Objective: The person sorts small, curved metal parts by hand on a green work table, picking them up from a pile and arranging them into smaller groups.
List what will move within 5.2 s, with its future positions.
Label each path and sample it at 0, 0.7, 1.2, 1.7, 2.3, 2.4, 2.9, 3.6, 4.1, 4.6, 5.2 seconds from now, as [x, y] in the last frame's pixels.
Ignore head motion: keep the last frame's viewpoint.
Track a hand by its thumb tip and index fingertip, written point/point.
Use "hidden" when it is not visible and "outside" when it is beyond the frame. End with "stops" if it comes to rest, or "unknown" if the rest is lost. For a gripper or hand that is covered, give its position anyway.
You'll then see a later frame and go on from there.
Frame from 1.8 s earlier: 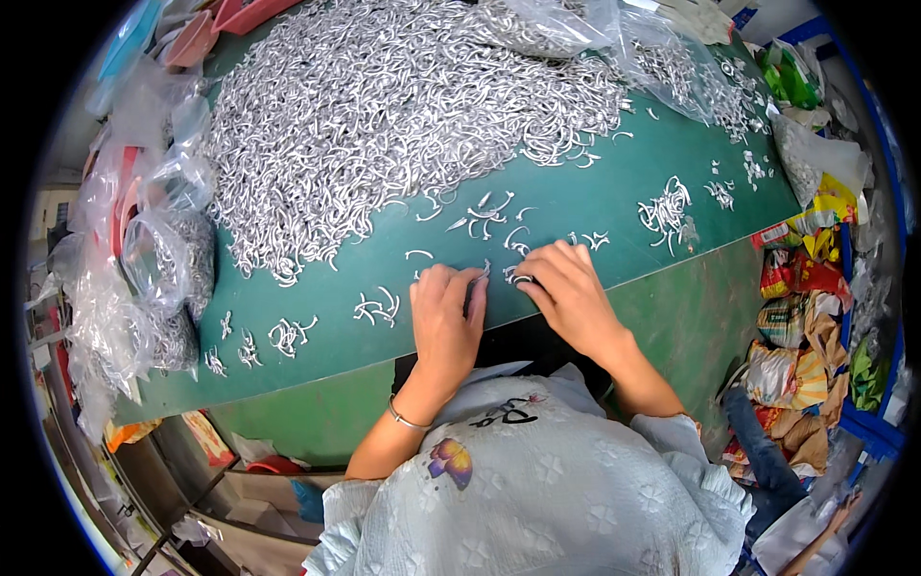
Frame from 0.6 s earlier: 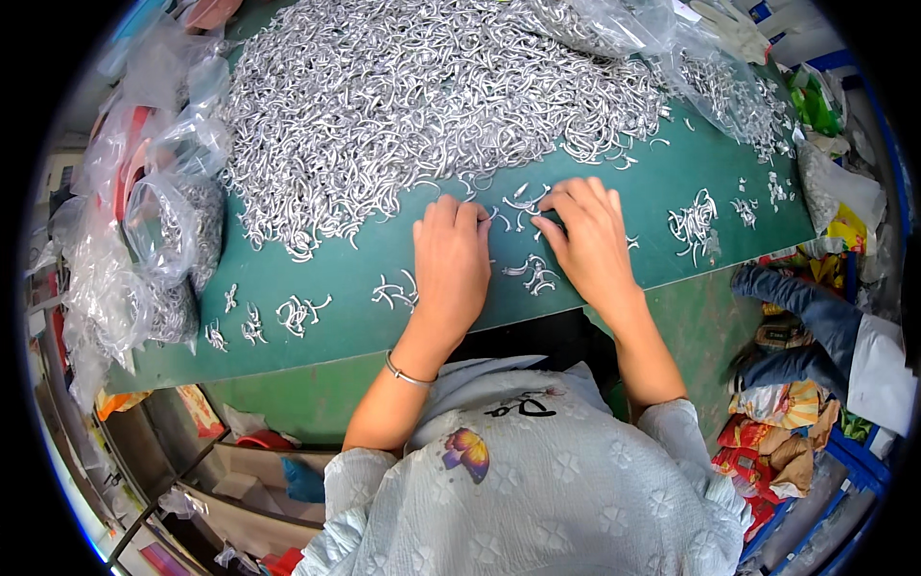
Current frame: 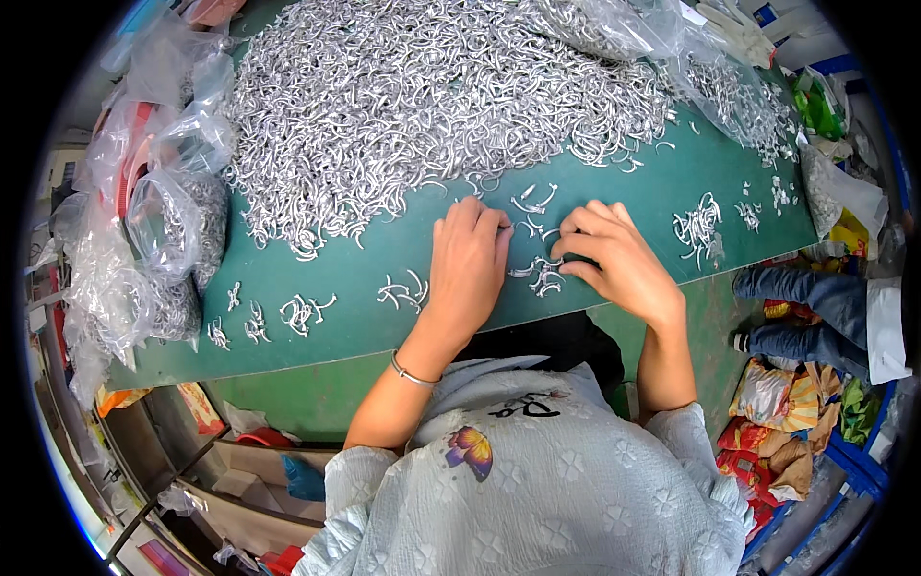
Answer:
left hand: [507, 234]/[504, 222] [520, 251]/[523, 243] [515, 213]/[517, 199] [519, 258]/[527, 251] [472, 237]/[484, 217] [449, 236]/[459, 216] [398, 236]/[401, 213] [442, 273]/[481, 273] [482, 350]/[506, 332] [464, 348]/[487, 333] [460, 348]/[481, 338]
right hand: [565, 259]/[567, 250] [563, 227]/[565, 219] [543, 225]/[551, 216] [569, 234]/[569, 221] [566, 235]/[572, 223] [565, 231]/[570, 219] [559, 215]/[562, 206] [488, 274]/[489, 262] [494, 237]/[496, 229] [479, 282]/[463, 249] [457, 282]/[441, 264]

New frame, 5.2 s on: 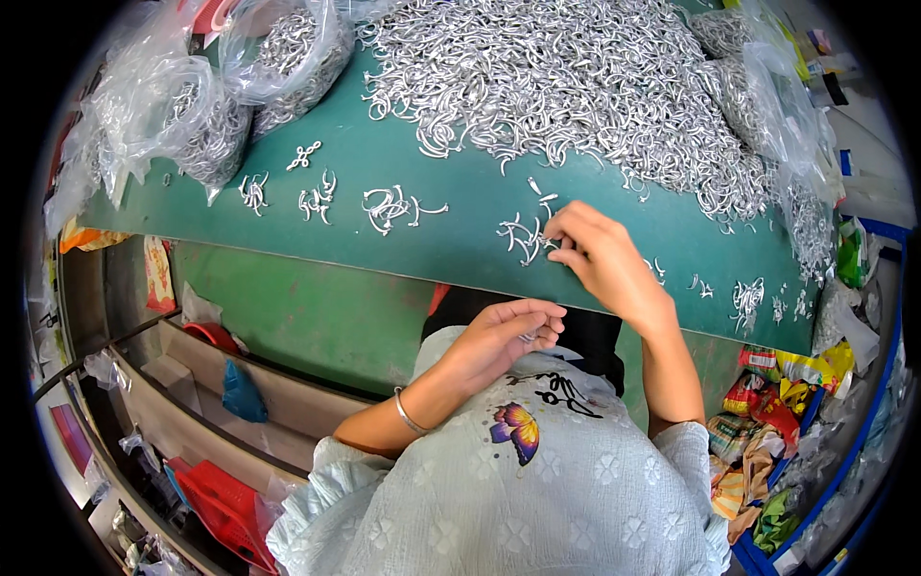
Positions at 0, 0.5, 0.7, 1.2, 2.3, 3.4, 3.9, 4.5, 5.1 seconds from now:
bunch of long curved metal parts: [525, 238] [525, 238] [525, 238] [515, 241] [507, 313] [745, 289] hidden hidden hidden
bunch of short curved metal parts: [644, 277] [644, 277] [644, 277] [644, 277] [644, 277] [644, 277] [644, 277] [644, 277] [701, 272]
few small metal pieces: [701, 285] [701, 285] [701, 285] [701, 285] [701, 285] hidden [667, 271] hidden hidden
left hand: [537, 315]/[558, 314] [529, 313]/[551, 311] [507, 308]/[530, 316] [431, 205]/[432, 192] [493, 276]/[517, 292] [741, 278]/[741, 277] [594, 331]/[603, 325] [570, 277]/[575, 260] [553, 276]/[562, 259]
right hand: [562, 253]/[559, 229] [532, 276]/[529, 210] [517, 281]/[522, 209] [516, 268]/[521, 230] [542, 348]/[539, 330] [742, 310]/[755, 298] [658, 284]/[669, 265] [603, 292]/[640, 243] [680, 276]/[697, 268]

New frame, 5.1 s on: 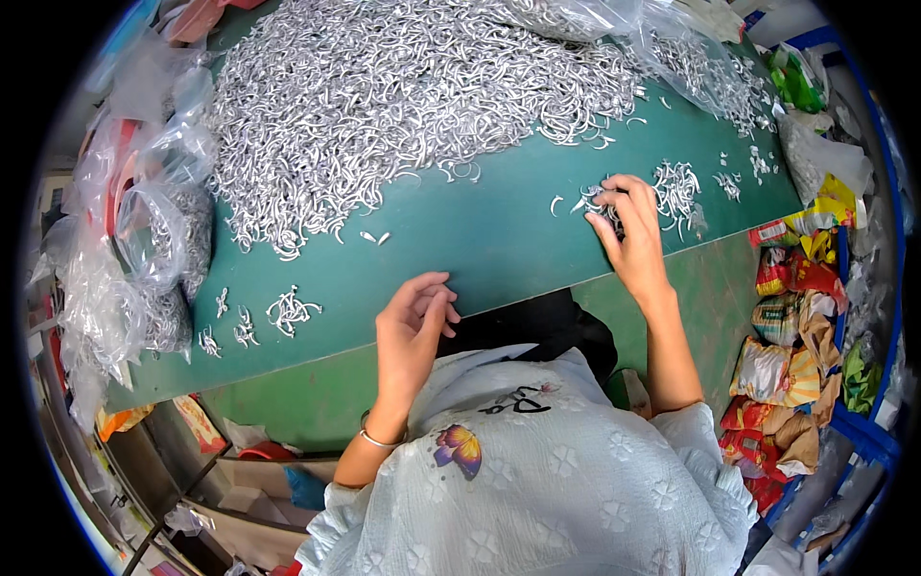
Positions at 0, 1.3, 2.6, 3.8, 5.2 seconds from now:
bunch of short curved metal parts: [597, 204] [583, 224] stops
left hand: [443, 294]/[446, 274] [574, 204]/[601, 178] [541, 291]/[556, 279] [567, 280]/[587, 278] [550, 259]/[592, 278]
right hand: [586, 219]/[598, 201] [722, 193]/[724, 187] [720, 175]/[722, 175] [606, 240]/[606, 224] [610, 216]/[593, 185]

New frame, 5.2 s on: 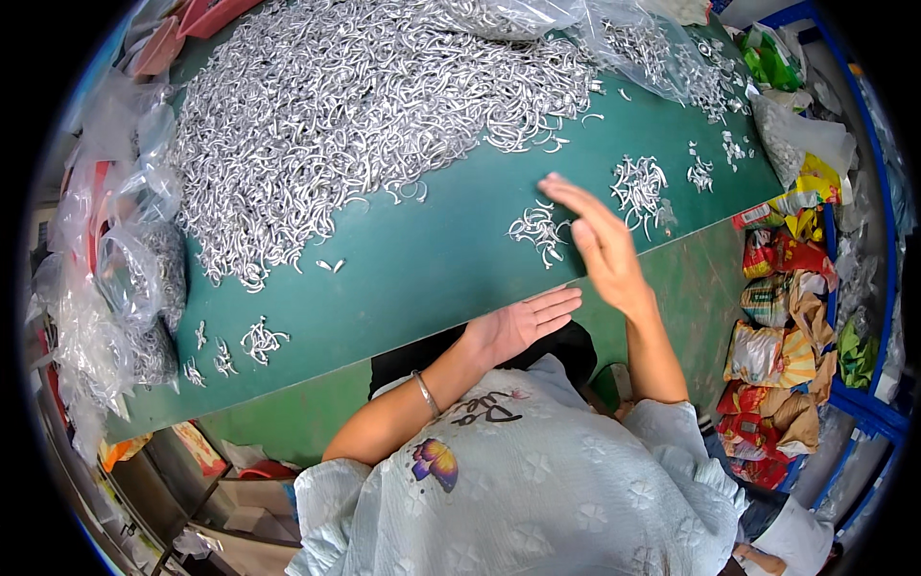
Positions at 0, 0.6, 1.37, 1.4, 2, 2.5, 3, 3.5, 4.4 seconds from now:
bunch of short curved metal parts: [540, 230] [540, 230] [540, 230] [540, 230] [540, 230] [540, 230] [536, 236] [529, 281] [217, 393]
right hand: [566, 222]/[547, 190] [560, 211]/[559, 201] [689, 178]/[693, 174] [695, 178]/[699, 173] [569, 227]/[564, 211] [559, 217]/[535, 193] [546, 224]/[525, 198] [539, 284]/[518, 262] [497, 302]/[492, 303]

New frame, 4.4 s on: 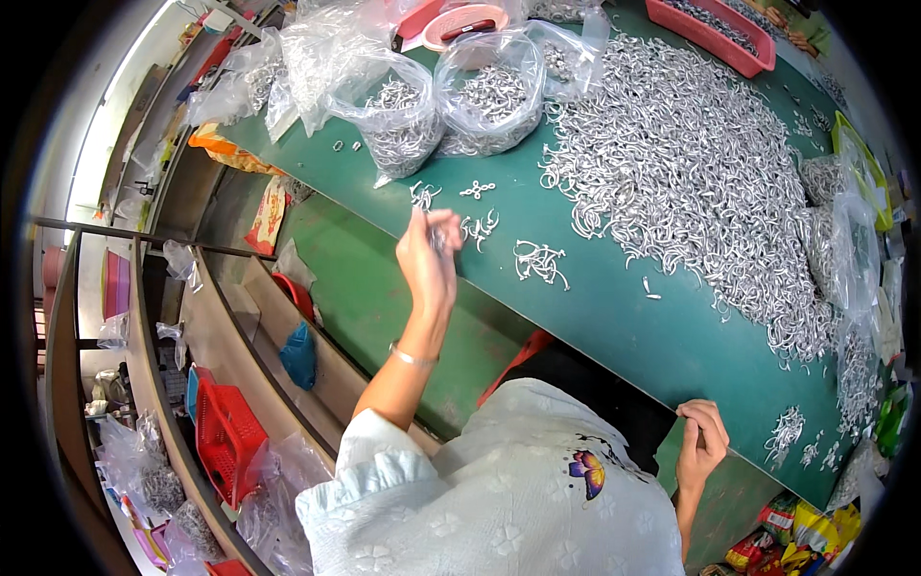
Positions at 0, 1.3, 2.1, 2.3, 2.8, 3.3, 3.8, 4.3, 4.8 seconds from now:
bunch of short curved metal parts: [437, 238] [476, 217] stops
left hand: [420, 208]/[455, 219] [446, 195]/[436, 181] [463, 211]/[460, 195] [557, 277]/[556, 247] [555, 280]/[551, 249] [498, 240]/[503, 225] [480, 218]/[483, 203] [595, 278]/[615, 248] [616, 280]/[635, 256]
right hand: [688, 415]/[683, 412] [687, 405]/[683, 402] [687, 405]/[683, 402] [684, 404]/[680, 402] [672, 324]/[683, 289] [632, 260]/[632, 240] [624, 258]/[625, 229] [710, 310]/[705, 292] [676, 292]/[681, 279]

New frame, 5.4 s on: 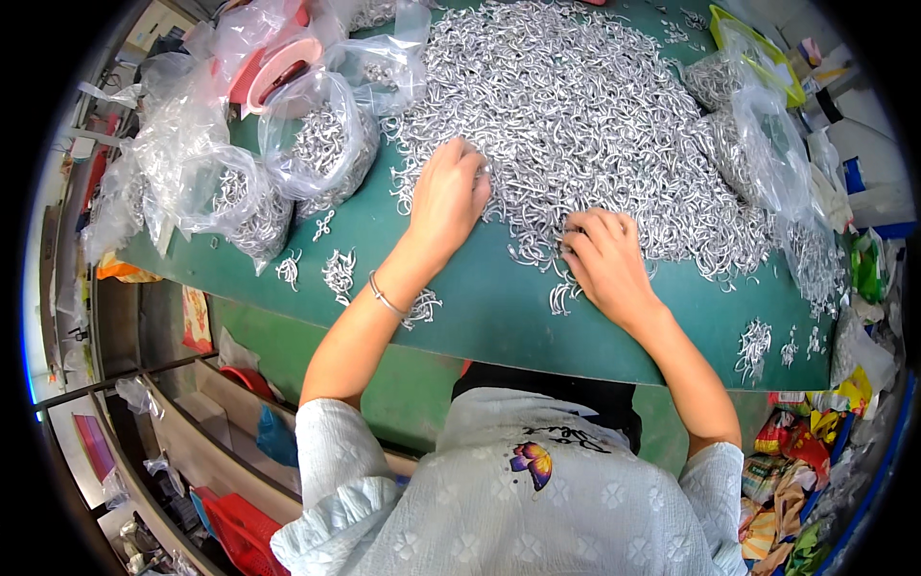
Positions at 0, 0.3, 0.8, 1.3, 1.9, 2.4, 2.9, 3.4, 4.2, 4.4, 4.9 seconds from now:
small round metal piece: [482, 170] [546, 238] [381, 85] hidden hidden hidden hidden hidden hidden hidden hidden
cross-shaped metal part: hidden hidden hidden hidden hidden hidden hidden hidden hidden [519, 161] [538, 204]
left hand: [483, 176]/[486, 161] [528, 218]/[548, 205] [387, 81]/[363, 79] [503, 196]/[510, 154] [550, 297]/[572, 254] [547, 276]/[573, 253] [529, 142]/[540, 106] [509, 153]/[530, 116] [508, 184]/[508, 166] [517, 154]/[514, 148] [533, 202]/[543, 191]
right hand: [573, 255]/[569, 240] [574, 248]/[578, 229] [570, 241]/[570, 219] [556, 297]/[556, 256] [661, 286]/[663, 279] [634, 268]/[640, 247] [691, 226]/[700, 206] [680, 249]/[680, 233] [635, 299]/[641, 277] [630, 213]/[636, 190] [669, 211]/[655, 213]

